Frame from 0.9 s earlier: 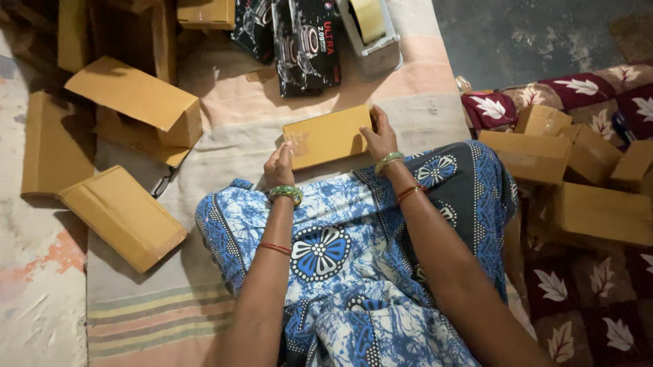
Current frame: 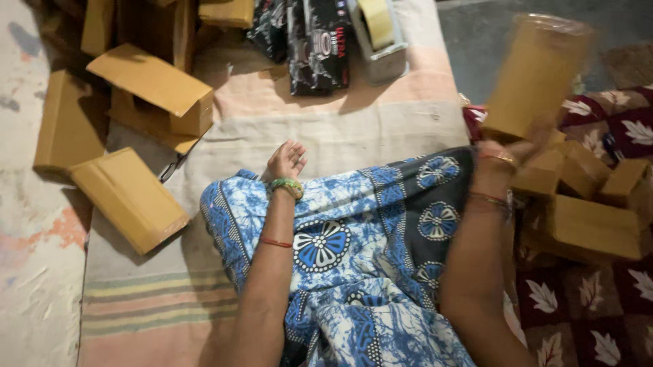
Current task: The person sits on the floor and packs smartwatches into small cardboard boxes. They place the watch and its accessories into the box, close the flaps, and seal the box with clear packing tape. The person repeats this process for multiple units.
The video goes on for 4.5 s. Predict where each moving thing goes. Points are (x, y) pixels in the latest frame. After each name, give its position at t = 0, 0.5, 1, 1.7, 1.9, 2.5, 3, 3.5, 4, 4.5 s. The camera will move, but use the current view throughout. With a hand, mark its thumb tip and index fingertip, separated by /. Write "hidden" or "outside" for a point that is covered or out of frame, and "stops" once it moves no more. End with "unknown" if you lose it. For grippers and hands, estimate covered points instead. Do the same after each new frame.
taped brown cardboard box: (533, 80) (583, 152) stops
open brown cardboard box: (156, 94) (156, 94) (150, 82) (249, 90) (274, 108) (265, 97) stops
black smartwatch box: (323, 43) (323, 43) (323, 43) (357, 69) (374, 85) (356, 92) (350, 98) (343, 97) (341, 94) (341, 88)
left hand: (287, 143)/(291, 141) (256, 133)/(240, 136) (189, 102)/(173, 114) (306, 110)/(301, 113) (343, 127)/(332, 130) (357, 122)/(363, 114) (348, 110)/(361, 108) (349, 116)/(352, 102) (333, 109)/(342, 107) (327, 111)/(334, 105)
right hand: (549, 97)/(546, 91) (549, 110)/(544, 112) (337, 90)/(360, 71) (371, 105)/(394, 79) (400, 110)/(392, 112) (376, 130)/(382, 106) (377, 128)/(374, 116) (369, 128)/(372, 115) (382, 106)/(369, 113) (392, 98)/(360, 107)

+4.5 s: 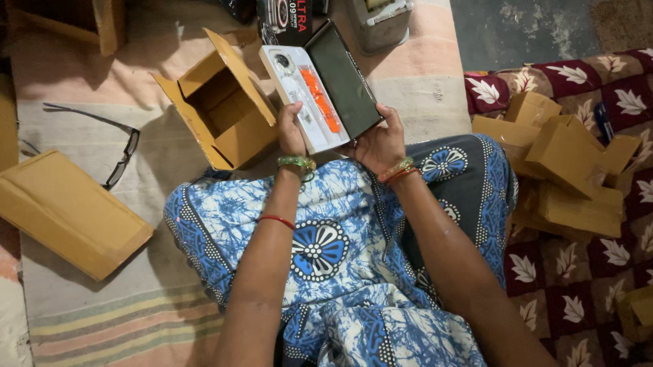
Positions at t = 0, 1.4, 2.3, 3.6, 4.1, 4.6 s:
black smartwatch box: (321, 92) (308, 93) (296, 116) (299, 109) (305, 105) (326, 108)
left hand: (295, 105)/(303, 96) (295, 104)/(295, 87) (248, 93)/(262, 72) (257, 82)/(276, 72) (293, 95)/(292, 89) (305, 101)/(315, 85)
right hand: (381, 104)/(339, 107) (351, 123)/(335, 109) (323, 174)/(317, 122) (323, 166)/(329, 116) (341, 135)/(343, 107) (335, 146)/(338, 113)

